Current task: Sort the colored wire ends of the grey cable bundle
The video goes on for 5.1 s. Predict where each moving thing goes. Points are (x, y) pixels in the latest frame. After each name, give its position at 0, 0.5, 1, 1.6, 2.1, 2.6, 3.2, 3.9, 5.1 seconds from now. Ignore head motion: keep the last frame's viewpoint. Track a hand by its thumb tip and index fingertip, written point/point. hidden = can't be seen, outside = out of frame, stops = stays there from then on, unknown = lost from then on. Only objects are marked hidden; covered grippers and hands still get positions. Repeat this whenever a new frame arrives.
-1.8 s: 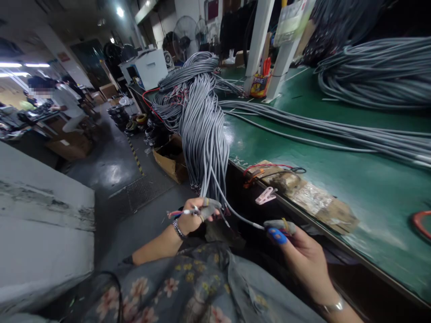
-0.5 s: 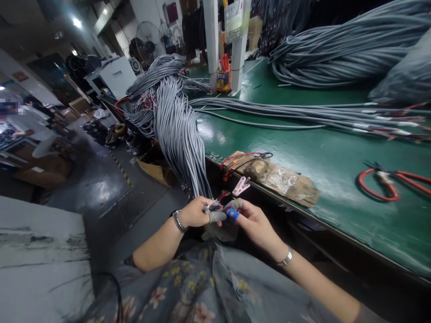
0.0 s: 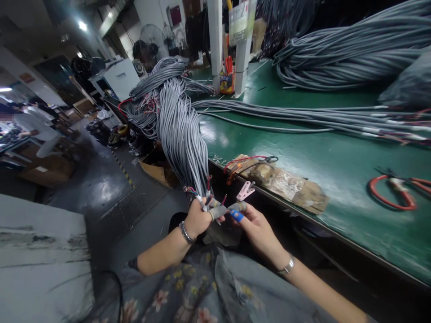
bunch of grey cables with colored wire ends: (211, 207) (219, 220) (216, 214) (210, 208) (211, 203) (220, 202) stops
left hand: (231, 208)/(223, 215) (231, 227)/(225, 231) (234, 215)/(227, 226) (226, 205)/(222, 219) (231, 205)/(224, 214) (240, 209)/(231, 215) (241, 209)/(230, 219) (241, 205)/(234, 219) (237, 204)/(232, 217)
right hand: (230, 210)/(229, 212) (228, 216)/(230, 219) (229, 208)/(230, 213) (230, 207)/(232, 213) (256, 193)/(244, 202) (256, 184)/(238, 194) (261, 185)/(240, 188) (255, 184)/(237, 189) (251, 183)/(238, 187)

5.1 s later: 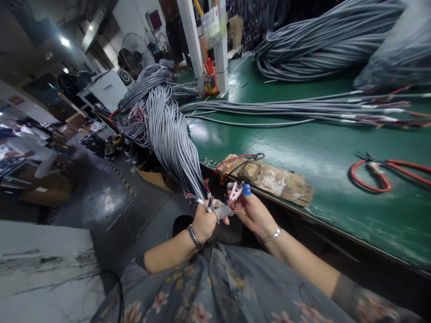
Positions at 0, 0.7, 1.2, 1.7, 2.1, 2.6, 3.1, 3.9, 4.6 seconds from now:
left hand: (230, 205)/(227, 219) (228, 206)/(225, 219) (229, 204)/(226, 217) (223, 205)/(223, 216) (233, 214)/(227, 224) (230, 210)/(225, 221) (231, 211)/(225, 222) (231, 203)/(226, 214) (230, 208)/(225, 218)
right hand: (241, 184)/(230, 188) (242, 185)/(231, 190) (243, 183)/(231, 189) (242, 190)/(231, 195) (229, 211)/(230, 212) (228, 211)/(230, 212) (230, 208)/(228, 209) (246, 186)/(235, 198) (246, 183)/(230, 189)

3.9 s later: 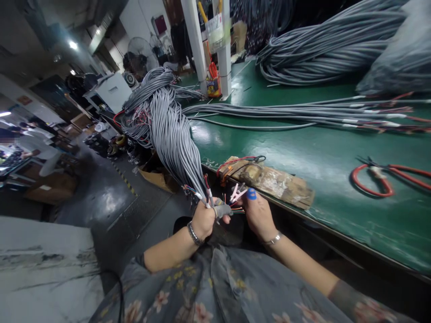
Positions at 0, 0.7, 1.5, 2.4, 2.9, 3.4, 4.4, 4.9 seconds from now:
bunch of grey cables with colored wire ends: (213, 206) (213, 210) (215, 209) (216, 213) (214, 215) (208, 212) (210, 207) (213, 206)
left hand: (232, 204)/(227, 215) (231, 209)/(226, 219) (229, 206)/(225, 217) (232, 212)/(228, 222) (231, 216)/(227, 224) (222, 207)/(223, 221) (229, 211)/(225, 218) (232, 210)/(228, 216)
right hand: (248, 188)/(236, 199) (247, 185)/(231, 191) (242, 189)/(231, 192) (240, 212)/(233, 210) (224, 209)/(229, 213) (227, 207)/(230, 214) (244, 192)/(233, 198) (242, 190)/(237, 201)

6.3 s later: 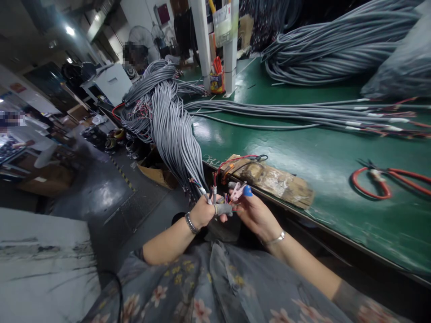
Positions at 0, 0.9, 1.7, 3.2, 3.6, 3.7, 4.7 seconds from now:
left hand: (235, 206)/(228, 214) (235, 207)/(229, 216) (233, 207)/(226, 219) (231, 209)/(224, 219) (234, 212)/(226, 223) (233, 210)/(226, 222) (229, 201)/(227, 213)
right hand: (245, 186)/(232, 188) (246, 187)/(231, 193) (243, 186)/(235, 188) (228, 205)/(228, 207) (227, 205)/(230, 209) (228, 204)/(231, 209) (246, 184)/(232, 187)

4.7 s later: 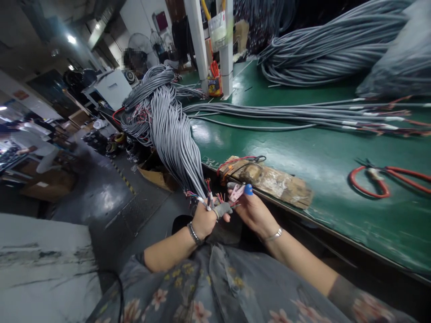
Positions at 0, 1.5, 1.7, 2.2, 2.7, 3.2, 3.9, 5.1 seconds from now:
bunch of grey cables with colored wire ends: (214, 206) (215, 206) (212, 209) (213, 205) (214, 205) (210, 209) (215, 207) (217, 240)
left hand: (228, 202)/(227, 214) (229, 202)/(227, 215) (227, 205)/(225, 215) (226, 200)/(226, 209) (227, 201)/(227, 211) (226, 204)/(222, 213) (229, 201)/(225, 211) (229, 230)/(234, 220)
right hand: (245, 185)/(232, 189) (247, 185)/(232, 189) (248, 183)/(234, 189) (243, 188)/(236, 192) (245, 184)/(233, 187) (251, 187)/(233, 191) (244, 187)/(235, 188) (219, 246)/(210, 237)

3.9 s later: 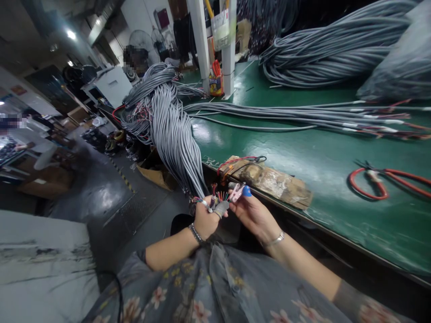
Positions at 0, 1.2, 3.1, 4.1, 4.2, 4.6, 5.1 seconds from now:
bunch of grey cables with colored wire ends: (214, 206) (216, 240) (191, 224) (214, 213) (214, 214) (213, 218) (222, 227)
left hand: (229, 201)/(224, 210) (229, 230)/(234, 220) (186, 221)/(200, 214) (228, 217)/(228, 214) (230, 217)/(227, 219) (219, 219)/(218, 227) (229, 229)/(220, 233)
right hand: (244, 187)/(234, 188) (219, 245)/(209, 237) (202, 225)/(194, 219) (212, 218)/(206, 222) (210, 219)/(208, 225) (228, 219)/(222, 217) (228, 217)/(232, 220)

